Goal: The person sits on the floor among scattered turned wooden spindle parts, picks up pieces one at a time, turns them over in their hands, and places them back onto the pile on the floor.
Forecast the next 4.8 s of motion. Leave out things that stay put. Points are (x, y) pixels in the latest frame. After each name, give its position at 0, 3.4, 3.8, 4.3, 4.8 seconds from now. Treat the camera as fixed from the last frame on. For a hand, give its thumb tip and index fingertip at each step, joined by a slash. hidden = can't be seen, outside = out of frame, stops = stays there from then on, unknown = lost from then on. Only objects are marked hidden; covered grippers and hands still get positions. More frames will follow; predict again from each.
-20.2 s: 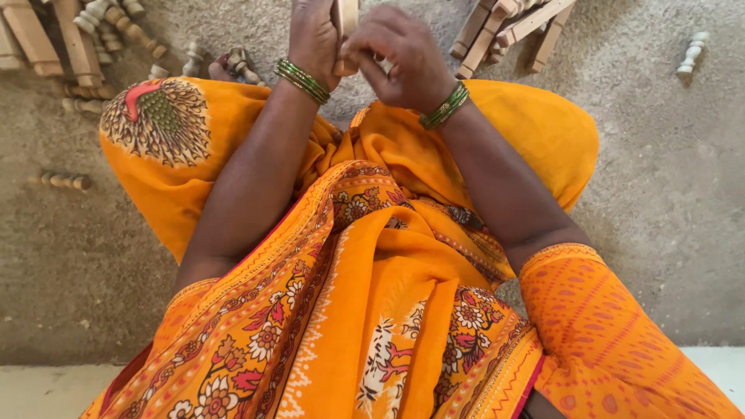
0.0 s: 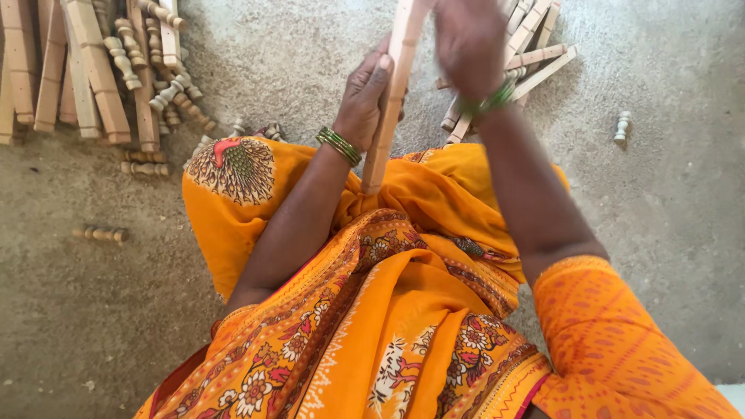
long grooved wooden stick: (393, 84) (385, 105) (372, 103) (374, 91) (379, 94)
left hand: (386, 63)/(394, 35) (381, 72)/(388, 40) (379, 63)/(389, 63) (353, 38)/(377, 49) (369, 67)/(380, 55)
right hand: (431, 21)/(431, 36) (419, 50)/(421, 51) (436, 117)/(430, 114) (396, 186)/(389, 184) (391, 119)/(388, 119)

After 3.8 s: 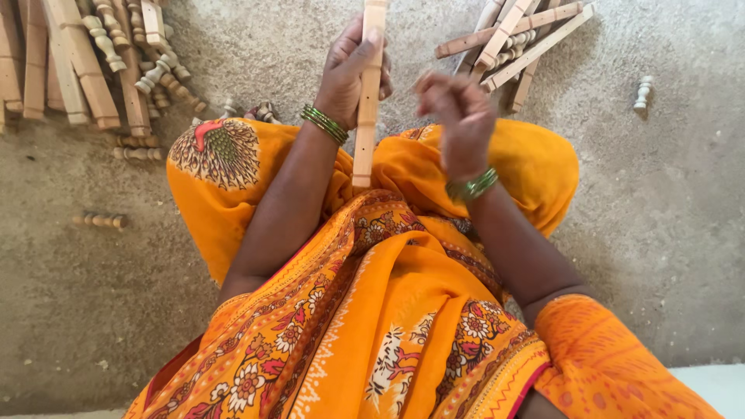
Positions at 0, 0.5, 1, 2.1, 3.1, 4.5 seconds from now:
long grooved wooden stick: (370, 77) (371, 63) (378, 67) (408, 77) (302, 73) (356, 56)
left hand: (376, 32)/(387, 33) (347, 6)/(373, 16) (366, 37)/(378, 23) (397, 80)/(402, 54) (260, 39)/(286, 38) (340, 64)/(343, 41)
right hand: (437, 89)/(431, 86) (395, 164)/(387, 162) (389, 93)/(385, 93) outside (350, 132)/(343, 131) (361, 104)/(357, 101)

